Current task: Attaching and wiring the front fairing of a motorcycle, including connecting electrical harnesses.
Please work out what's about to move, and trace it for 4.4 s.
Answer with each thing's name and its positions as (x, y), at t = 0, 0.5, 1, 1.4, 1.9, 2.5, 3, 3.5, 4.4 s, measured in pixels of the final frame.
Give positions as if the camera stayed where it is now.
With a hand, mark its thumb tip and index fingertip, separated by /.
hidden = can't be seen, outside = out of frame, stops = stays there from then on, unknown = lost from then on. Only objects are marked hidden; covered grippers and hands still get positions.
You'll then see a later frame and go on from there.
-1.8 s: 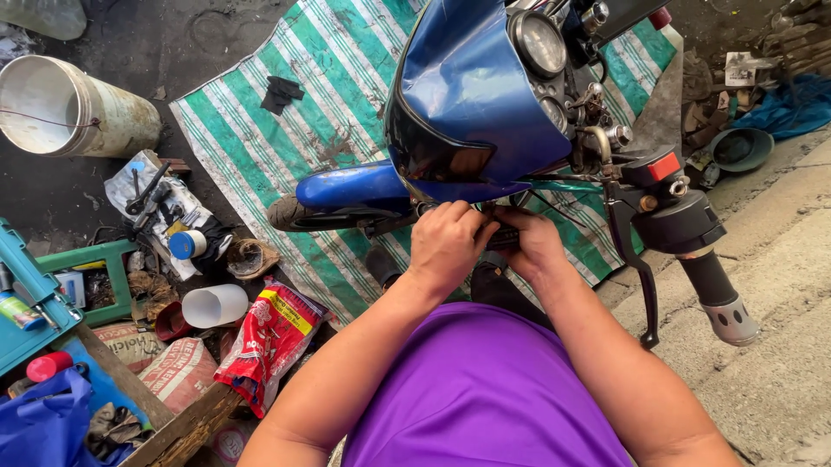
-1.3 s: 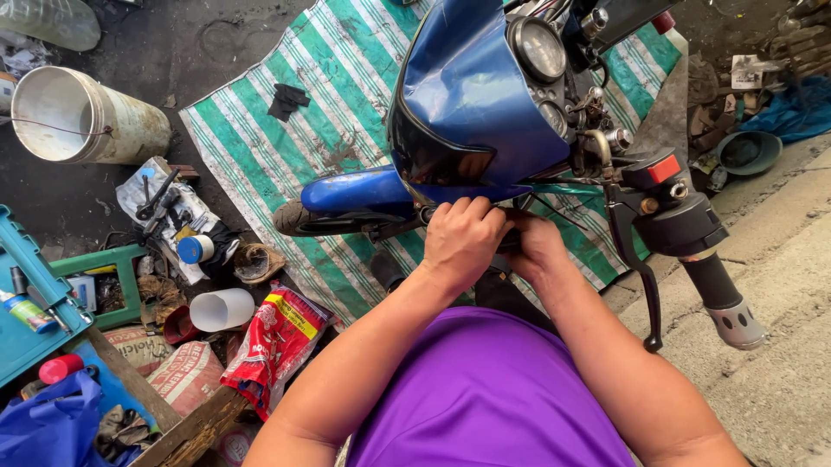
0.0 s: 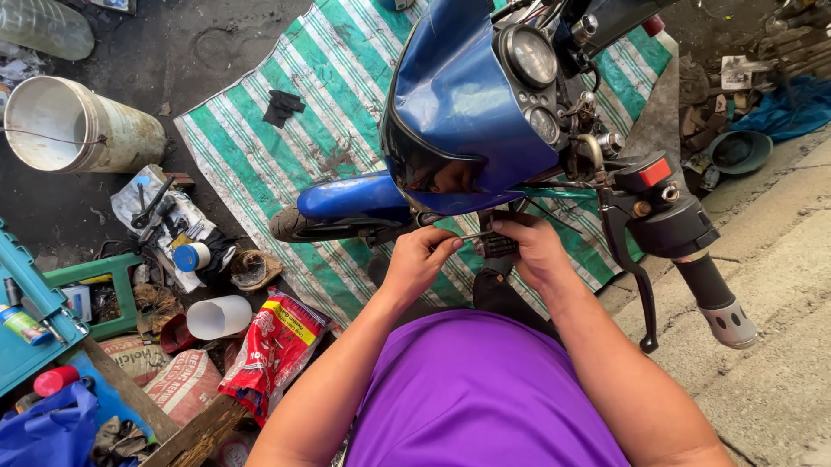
thin black electrical wire: (470, 237) (500, 234) (501, 234) (545, 216) (544, 215) (544, 214) (500, 215) (460, 230) (469, 236)
left hand: (459, 238)/(460, 239) (494, 234)/(489, 224) (487, 228)/(486, 223) (483, 220)/(485, 217) (494, 218)/(491, 216) (491, 215)/(491, 216) (486, 221)/(484, 223) (445, 229)/(447, 224) (455, 237)/(458, 239)
right hand: (487, 225)/(490, 217) (531, 233)/(529, 242) (514, 237)/(516, 217) (517, 215)/(528, 215) (525, 210)/(536, 213) (513, 215)/(526, 218) (503, 224)/(508, 219) (468, 245)/(469, 227) (481, 219)/(485, 219)

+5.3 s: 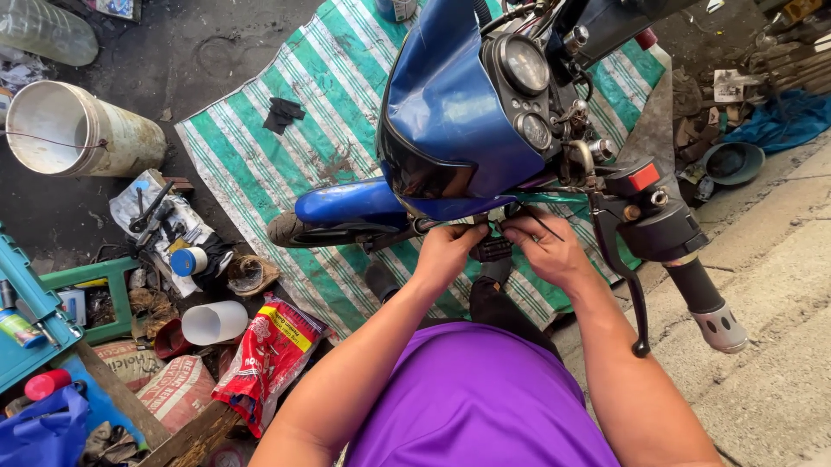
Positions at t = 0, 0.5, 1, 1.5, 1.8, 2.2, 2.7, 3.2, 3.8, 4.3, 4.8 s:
thin black electrical wire: (538, 221) (541, 220) (502, 225) (544, 220) (515, 215) (478, 226) (525, 214) (468, 230) (473, 233) (496, 225) (500, 225)
left hand: (478, 229)/(478, 248) (484, 224)/(482, 232) (478, 220)/(479, 232) (482, 219)/(483, 222) (482, 229)/(481, 231) (476, 226)/(470, 220) (448, 233)/(450, 234) (458, 231)/(458, 234) (460, 234)/(460, 237) (480, 225)/(488, 232) (479, 224)/(481, 222)
right hand: (506, 230)/(503, 229) (500, 224)/(496, 228) (514, 232)/(511, 220) (523, 216)/(526, 213) (505, 227)/(521, 208) (473, 256)/(513, 199) (534, 224)/(552, 206) (479, 217)/(483, 213) (481, 220)/(485, 216) (492, 230)/(490, 228) (514, 227)/(512, 213)

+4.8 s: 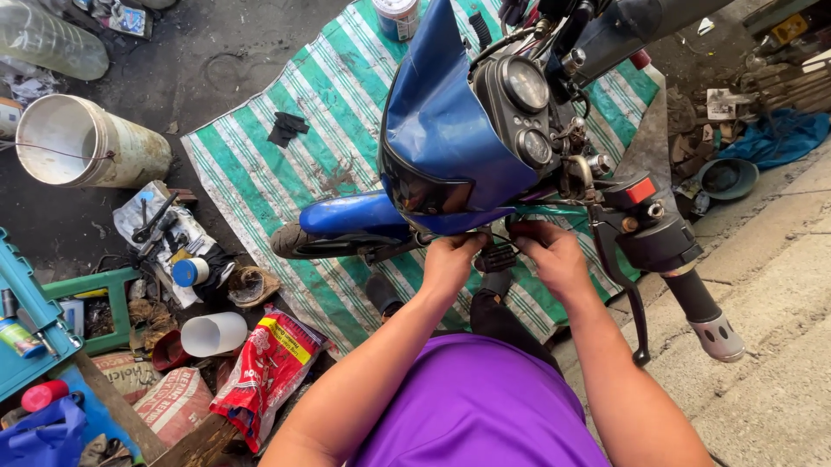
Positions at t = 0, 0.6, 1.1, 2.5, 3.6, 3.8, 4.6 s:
thin black electrical wire: (501, 237) (540, 230) (541, 231) (477, 247) (471, 243) (472, 245) (502, 234)
left hand: (481, 236)/(483, 235) (491, 233)/(491, 229) (483, 234)/(482, 233) (466, 242)/(469, 246) (458, 246)/(455, 244) (460, 245)/(460, 248) (473, 243)/(474, 245)
right hand: (515, 240)/(513, 226) (520, 237)/(527, 226) (518, 235)/(526, 228) (495, 246)/(494, 234) (486, 234)/(491, 233) (483, 231)/(489, 234) (518, 238)/(522, 237)

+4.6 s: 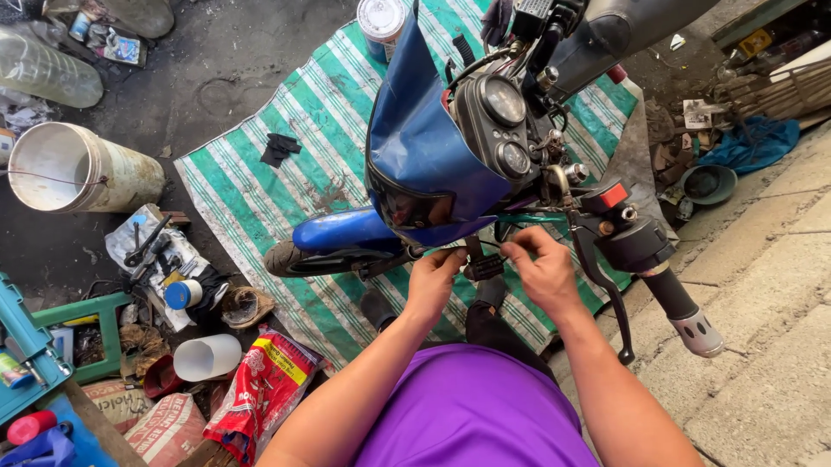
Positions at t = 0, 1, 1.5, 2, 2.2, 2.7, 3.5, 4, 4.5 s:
thin black electrical wire: (490, 243) (491, 248) (524, 237) stops
left hand: (462, 253)/(463, 254) (479, 244)/(477, 245) (478, 243)/(478, 241) (475, 243)/(472, 241) (475, 242)/(473, 241) (473, 241)/(475, 240) (482, 242)/(477, 240) (484, 245)/(480, 244) (476, 244)/(478, 242)
right hand: (505, 245)/(509, 245) (498, 248)/(501, 236) (498, 244)/(507, 235) (490, 245)/(492, 245) (498, 246)/(503, 240) (509, 244)/(514, 245) (493, 245)/(492, 248) (490, 247)/(487, 247) (507, 246)/(507, 245)

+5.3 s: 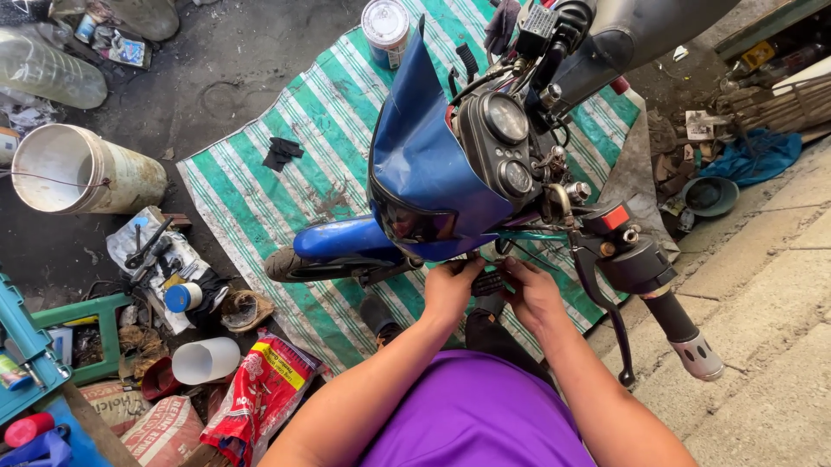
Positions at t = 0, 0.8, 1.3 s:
thin black electrical wire: (521, 250) (514, 257) (447, 266)
left hand: (482, 260)/(478, 263) (470, 264)/(473, 268) (444, 270)/(448, 271)
right hand: (505, 253)/(504, 258) (485, 269)/(481, 261) (442, 298)/(448, 275)

